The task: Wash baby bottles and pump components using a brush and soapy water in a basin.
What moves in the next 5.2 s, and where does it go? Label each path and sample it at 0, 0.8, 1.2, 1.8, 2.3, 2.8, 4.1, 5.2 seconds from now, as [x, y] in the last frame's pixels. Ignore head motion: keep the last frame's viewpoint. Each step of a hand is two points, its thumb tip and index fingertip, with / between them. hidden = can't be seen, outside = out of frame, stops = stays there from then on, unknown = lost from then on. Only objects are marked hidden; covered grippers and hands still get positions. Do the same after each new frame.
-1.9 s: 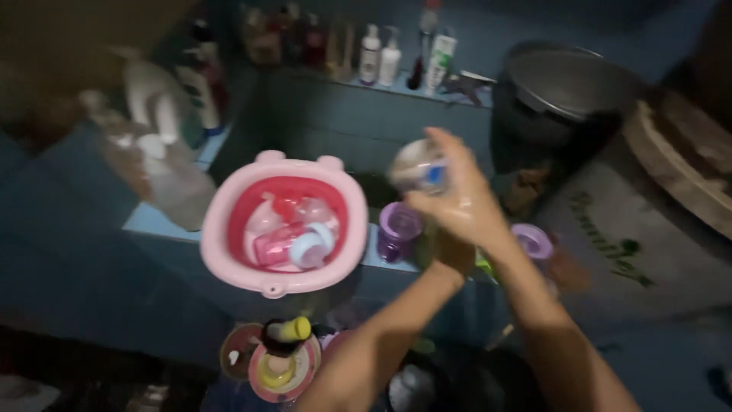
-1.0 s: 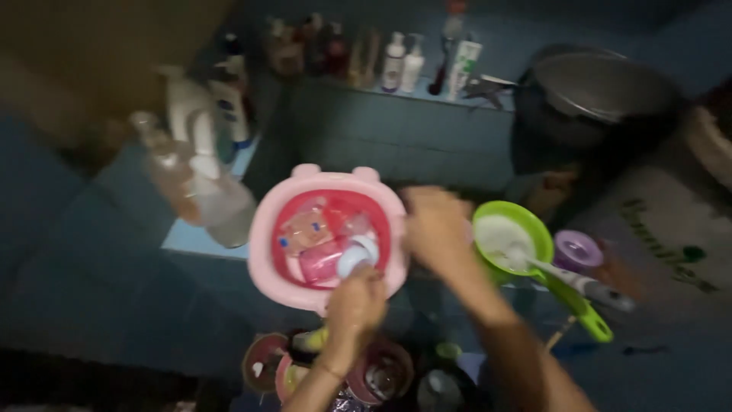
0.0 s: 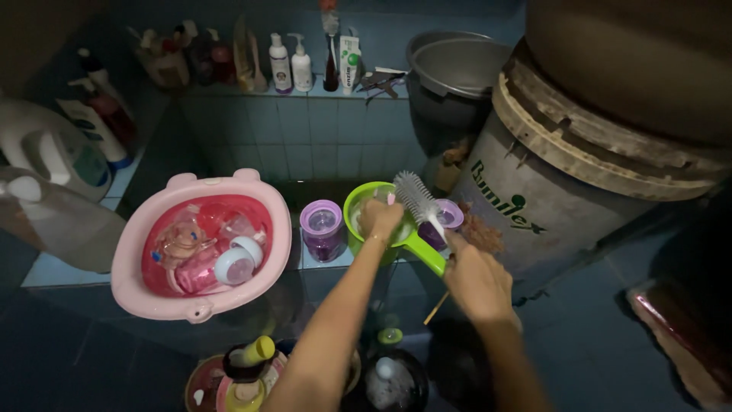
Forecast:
clear baby bottle with blue print: [381, 213] [387, 205] [355, 234] [221, 245] [138, 252] [174, 273] [138, 269] [138, 269]
gray bottle brush with white handle: [441, 231] [429, 258] [404, 255] [366, 251] [338, 249] [351, 240] [459, 223] [314, 235]
left hand: [401, 206]/[380, 201] [385, 186]/[363, 178] [331, 224]/[341, 216] [232, 234]/[249, 212] [158, 250]/[130, 260] [199, 256]/[185, 228] [208, 249]/[173, 193] [221, 262]/[225, 240]
right hand: [454, 260]/[447, 231] [440, 275]/[433, 256] unknown

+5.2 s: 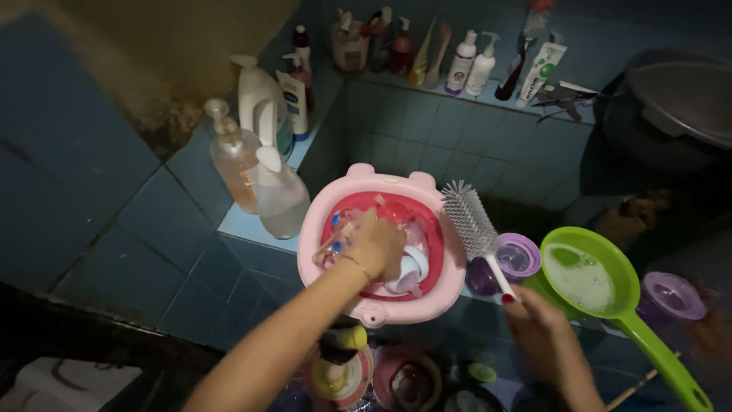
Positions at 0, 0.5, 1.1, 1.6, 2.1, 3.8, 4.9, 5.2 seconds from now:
gray bottle brush with white handle: [495, 270] [501, 291] [431, 201] [275, 108] [265, 125] [529, 325] [571, 345] [558, 264]
pale blue bottle collar ring: [403, 275] [413, 262] [406, 226] [303, 192] [306, 189] [446, 251] [480, 230] [473, 196]
clear silicone bottle nipple: hidden hidden [407, 230] [307, 195] [311, 193] [426, 236] hidden hidden
left hand: [388, 264]/[393, 241] [409, 268]/[401, 252] [400, 260]/[402, 228] [265, 186]/[295, 176] [275, 179]/[302, 173] [457, 251]/[453, 233] [484, 253]/[468, 213] [482, 215]/[471, 185]
right hand: [509, 310]/[501, 297] [515, 326]/[507, 317] [413, 226]/[405, 233] [278, 137]/[277, 130] [276, 145]/[277, 138] [512, 338]/[498, 299] [558, 338]/[558, 312] [551, 261]/[547, 236]

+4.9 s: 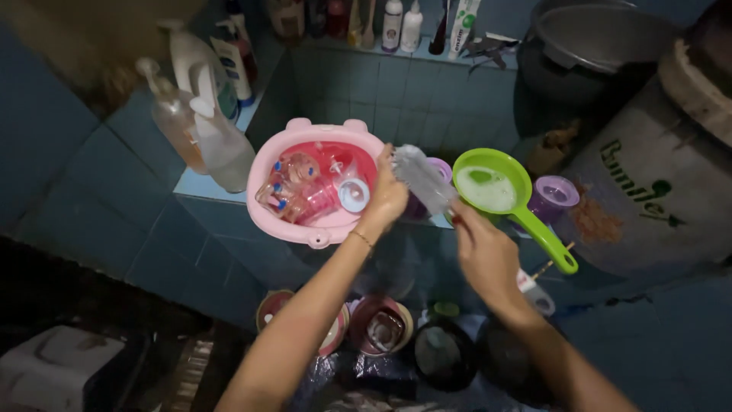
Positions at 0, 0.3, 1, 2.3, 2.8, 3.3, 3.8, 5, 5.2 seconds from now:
gray bottle brush with white handle: [465, 224] [454, 166] [444, 168] [456, 237] [482, 237] [476, 229] [493, 213] [517, 248] [524, 254]
pale blue bottle collar ring: [405, 160] [390, 127] [390, 128] [417, 162] [403, 160] [428, 162] [438, 166] [438, 174] [444, 177]
clear silicone bottle nipple: hidden hidden hidden hidden [394, 156] hidden hidden [430, 170] [434, 170]
left hand: [410, 179]/[394, 148] [399, 142]/[388, 119] [396, 144]/[388, 120] [408, 149]/[430, 151] [419, 166]/[404, 141] [430, 192]/[427, 170] [433, 183]/[431, 161] [454, 176]/[437, 153] [453, 191]/[437, 164]
right hand: [456, 221]/[455, 201] [447, 164]/[443, 145] [442, 162]/[441, 146] [444, 212]/[437, 207] [466, 222]/[462, 218] [465, 217]/[465, 191] [482, 203]/[483, 189] [500, 234]/[499, 216] [511, 238]/[512, 209]

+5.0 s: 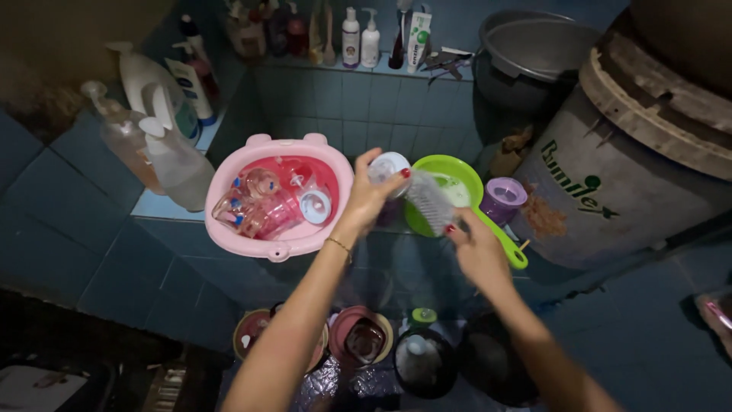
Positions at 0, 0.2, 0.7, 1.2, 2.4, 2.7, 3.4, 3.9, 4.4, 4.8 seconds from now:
gray bottle brush with white handle: [467, 240] [472, 245] [471, 212] [475, 257] [444, 227] [460, 236] [467, 234] [478, 250] [466, 249] [474, 276]
pale blue bottle collar ring: [390, 173] [398, 176] [432, 184] [421, 177] [419, 225] [381, 212] [385, 199] [412, 193] [431, 182] [465, 180]
clear silicone bottle nipple: [382, 169] [386, 169] [395, 168] [404, 166] [418, 220] [434, 243] [427, 236] [473, 240] [439, 245] [465, 239]
left hand: [404, 174]/[389, 153] [406, 189]/[392, 164] [424, 200]/[422, 178] [407, 168]/[412, 159] [409, 197]/[422, 200] [371, 187]/[391, 194] [387, 180]/[392, 185] [396, 185]/[402, 182] [417, 207]/[423, 198] [446, 197]/[451, 189]
right hand: [450, 228]/[449, 210] [459, 230]/[459, 203] [463, 202]/[465, 178] [448, 235]/[444, 206] [433, 219]/[442, 182] [445, 235]/[428, 204] [441, 244]/[415, 208] [466, 240]/[466, 213] [457, 236]/[446, 205] [470, 241]/[460, 224]

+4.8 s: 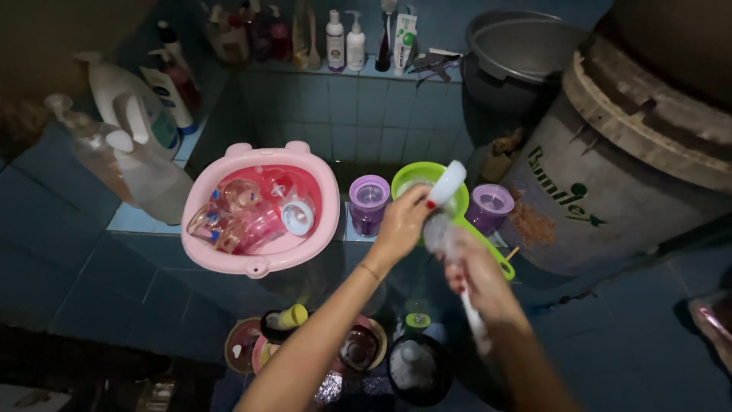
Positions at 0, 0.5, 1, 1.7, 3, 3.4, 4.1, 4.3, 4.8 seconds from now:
gray bottle brush with white handle: [460, 280] [497, 241] [457, 263] [457, 256] [241, 120] [168, 125] [255, 149] [303, 198] [390, 249]
pale blue bottle collar ring: [447, 184] [436, 187] [424, 189] hidden hidden hidden hidden hidden hidden
pale blue bottle collar ring: [297, 216] [297, 216] [297, 216] [297, 216] [183, 166] [148, 157] [150, 169] [216, 164] [334, 180]
clear silicone bottle nipple: [450, 243] [471, 238] [379, 220] [402, 205] hidden hidden hidden hidden hidden
clear silicone bottle nipple: [297, 217] [297, 217] [297, 217] [297, 217] [180, 168] [145, 160] [215, 163] [239, 165] [314, 168]
left hand: [428, 201]/[433, 192] [446, 214]/[447, 236] [391, 227]/[389, 211] [400, 212]/[404, 200] [205, 173]/[205, 163] [133, 162]/[171, 147] [152, 166]/[173, 156] [225, 155]/[224, 149] [363, 184]/[363, 168]
right hand: [455, 245]/[445, 227] [485, 238]/[491, 207] [440, 255]/[423, 228] [448, 247]/[444, 220] [223, 128]/[220, 90] [140, 139]/[118, 114] [219, 150]/[185, 139] [269, 187]/[248, 170] [381, 212]/[371, 192]

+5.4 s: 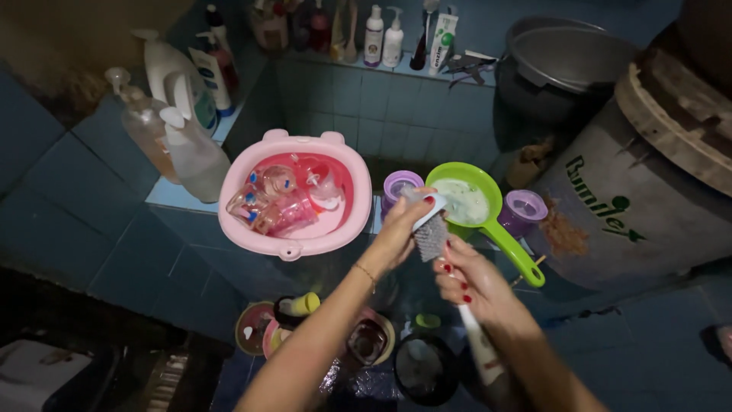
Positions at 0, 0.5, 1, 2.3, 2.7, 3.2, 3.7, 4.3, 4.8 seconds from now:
gray bottle brush with white handle: [455, 286] [478, 254] [469, 265] [465, 298] [493, 250] [496, 258] [511, 260] [507, 248] [464, 238]
pale blue bottle collar ring: [429, 211] [430, 215] [428, 218] [441, 215] [438, 225] [413, 221] [422, 231] [424, 212] [424, 178]
clear silicone bottle nipple: [412, 196] hidden hidden hidden [439, 227] [456, 262] [478, 257] [496, 244] [436, 240]
left hand: [428, 204]/[431, 191] [428, 228]/[424, 205] [425, 230]/[428, 209] [451, 213]/[433, 180] [433, 206]/[443, 208] [401, 195]/[420, 200] [420, 214]/[431, 208] [412, 187]/[417, 190] [406, 210]/[415, 197]
right hand: [451, 255]/[443, 238] [459, 242]/[457, 215] [461, 243]/[462, 218] [450, 258]/[445, 240] [466, 249]/[492, 201] [471, 250]/[456, 217] [471, 256]/[450, 230] [486, 238]/[476, 215] [445, 226]/[434, 199]

